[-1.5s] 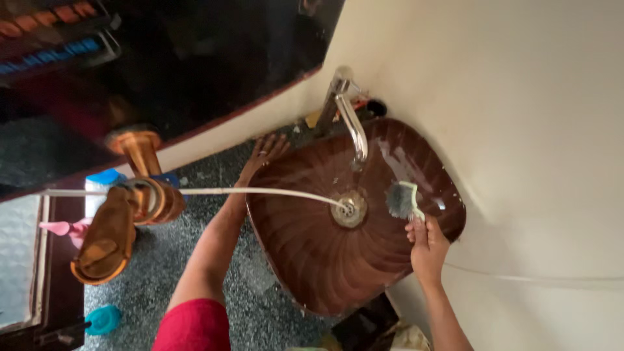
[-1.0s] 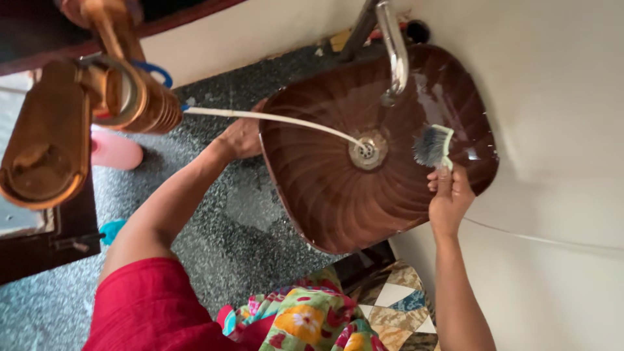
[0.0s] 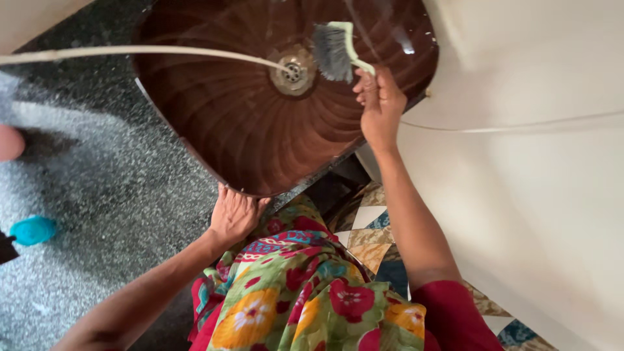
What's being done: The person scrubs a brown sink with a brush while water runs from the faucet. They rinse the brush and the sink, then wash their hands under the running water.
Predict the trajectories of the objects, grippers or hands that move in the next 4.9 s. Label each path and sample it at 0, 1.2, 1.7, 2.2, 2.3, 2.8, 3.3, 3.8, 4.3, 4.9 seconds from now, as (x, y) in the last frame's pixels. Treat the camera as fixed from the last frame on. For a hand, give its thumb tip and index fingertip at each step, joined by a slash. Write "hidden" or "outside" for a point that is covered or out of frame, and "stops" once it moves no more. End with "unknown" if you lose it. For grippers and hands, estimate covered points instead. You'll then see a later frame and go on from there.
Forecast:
pale green scrub brush with grey bristles: (353, 59) (332, 53) (335, 54) (361, 49) (368, 50) (356, 50) (354, 56) stops
left hand: (266, 202)/(257, 184) (364, 142)/(362, 128) (395, 105)/(397, 100) (368, 156)/(370, 153) (355, 166)/(362, 162) (268, 21)/(274, 12) outside outside/(274, 11) outside outside
right hand: (366, 73)/(358, 72) (361, 71)/(355, 67) (361, 73)/(354, 69) (365, 70)/(356, 68) (364, 69)/(354, 69) (355, 72)/(344, 73) stops

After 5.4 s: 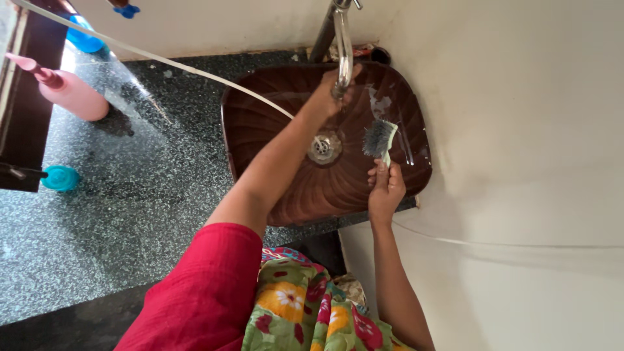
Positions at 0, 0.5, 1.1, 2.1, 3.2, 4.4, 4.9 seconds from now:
pale green scrub brush with grey bristles: (385, 149) (387, 148) (391, 148) (388, 140) (327, 159) (303, 153) (285, 201)
left hand: (356, 68)/(349, 77) (349, 77)/(359, 80) (349, 107)/(344, 111) (308, 151)/(311, 152) (271, 181)/(273, 171) (258, 148)/(260, 139) (260, 151)/(264, 143)
right hand: (383, 163)/(374, 162) (384, 163)/(377, 162) (387, 163)/(378, 162) (385, 160)/(377, 160) (347, 174)/(344, 167) (313, 163)/(311, 174) (306, 202)/(306, 212)

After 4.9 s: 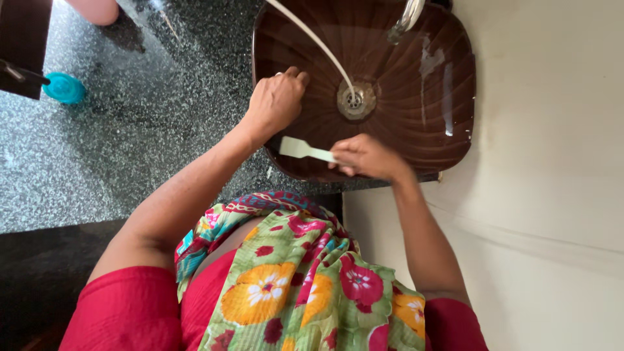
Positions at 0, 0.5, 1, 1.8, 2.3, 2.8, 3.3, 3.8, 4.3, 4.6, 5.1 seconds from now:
pale green scrub brush with grey bristles: (312, 152) (399, 130) (371, 56) (355, 30) (360, 60) (365, 75) (363, 62) (329, 129) (335, 94) (336, 89) (414, 99)
left hand: (293, 92)/(299, 84) (296, 124)/(295, 101) (297, 131)/(301, 98) (299, 132)/(302, 100) (299, 133)/(300, 98) (299, 131)/(300, 99) (301, 132)/(312, 99) (299, 134)/(304, 100) (300, 136)/(290, 102) (301, 136)/(290, 99) (305, 140)/(315, 90)
right hand: (334, 157)/(332, 167) (413, 144)/(410, 151) (385, 76)/(380, 80) (379, 68)/(371, 63) (375, 87)/(369, 84) (381, 95)/(376, 95) (375, 90)/(368, 92) (348, 142)/(348, 145) (343, 113)/(344, 117) (343, 110)/(342, 111) (421, 116)/(421, 119)

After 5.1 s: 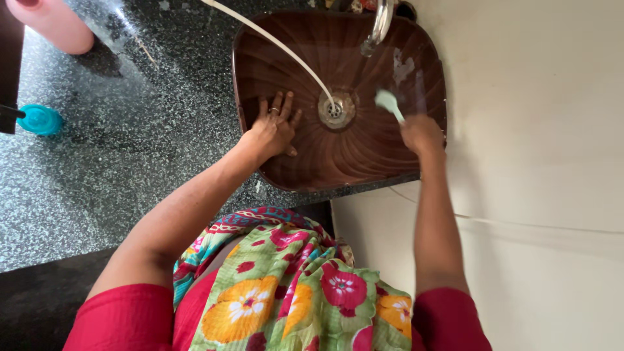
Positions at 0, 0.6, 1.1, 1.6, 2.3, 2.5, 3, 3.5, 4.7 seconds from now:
pale green scrub brush with grey bristles: (394, 108) (331, 75) (306, 57) (324, 65) (341, 51) (337, 39) (388, 60) (385, 68) (332, 148)
left hand: (294, 156)/(299, 108) (292, 157)/(298, 110) (293, 157)/(298, 111) (293, 157)/(298, 112) (292, 158)/(297, 113) (293, 158)/(298, 111) (292, 158)/(297, 111) (293, 156)/(298, 111) (284, 120)/(276, 88)
right hand: (402, 123)/(403, 127) (352, 98)/(347, 95) (319, 61)/(330, 71) (326, 58)/(352, 70) (350, 60)/(345, 59) (349, 50)/(346, 52) (389, 66)/(392, 72) (386, 70)/(388, 74) (337, 148)/(342, 150)

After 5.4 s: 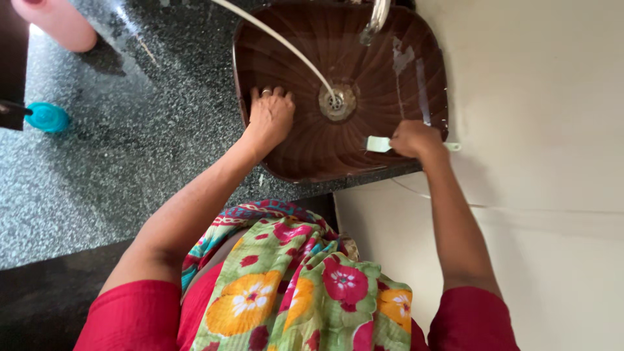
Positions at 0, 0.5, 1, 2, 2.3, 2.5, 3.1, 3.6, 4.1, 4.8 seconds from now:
pale green scrub brush with grey bristles: (388, 144) (417, 134) (410, 62) (321, 21) (308, 36) (357, 30) (397, 51) (361, 63) (389, 105) (316, 134)
left hand: (285, 109)/(286, 103) (296, 142)/(291, 95) (300, 155)/(291, 98) (299, 151)/(290, 96) (298, 151)/(289, 97) (297, 152)/(287, 97) (296, 151)/(287, 96) (296, 151)/(288, 96) (295, 145)/(288, 97) (298, 87)/(286, 55)
right hand: (393, 143)/(394, 144) (425, 133)/(425, 131) (406, 72)/(408, 72) (331, 33)/(330, 33) (320, 45)/(316, 40) (367, 41)/(366, 38) (395, 54)/(393, 62) (363, 70)/(362, 71) (396, 110)/(398, 107) (290, 107)/(292, 112)

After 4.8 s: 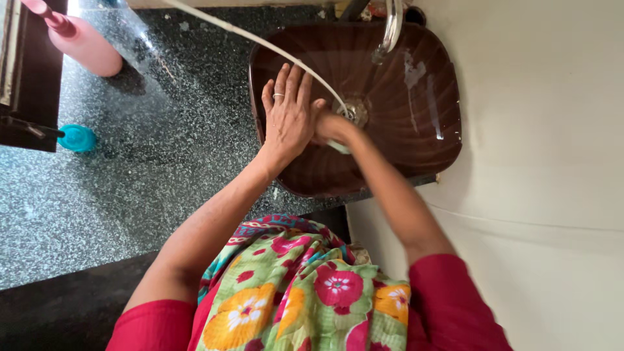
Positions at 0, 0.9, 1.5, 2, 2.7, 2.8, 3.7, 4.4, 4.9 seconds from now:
pale green scrub brush with grey bristles: (333, 144) (429, 123) (364, 67) (348, 70) (347, 65) (350, 50) (336, 50) (321, 40) (396, 42)
left hand: (318, 103)/(305, 72) (316, 181)/(325, 140) (308, 144)/(289, 96) stops
right hand: (307, 119)/(309, 124) (442, 121)/(440, 120) (368, 79)/(366, 75) (360, 83)/(354, 69) (359, 67)/(354, 63) (351, 56)/(353, 60) (336, 55)/(338, 55) (334, 42)/(331, 45) (393, 47)/(397, 50)

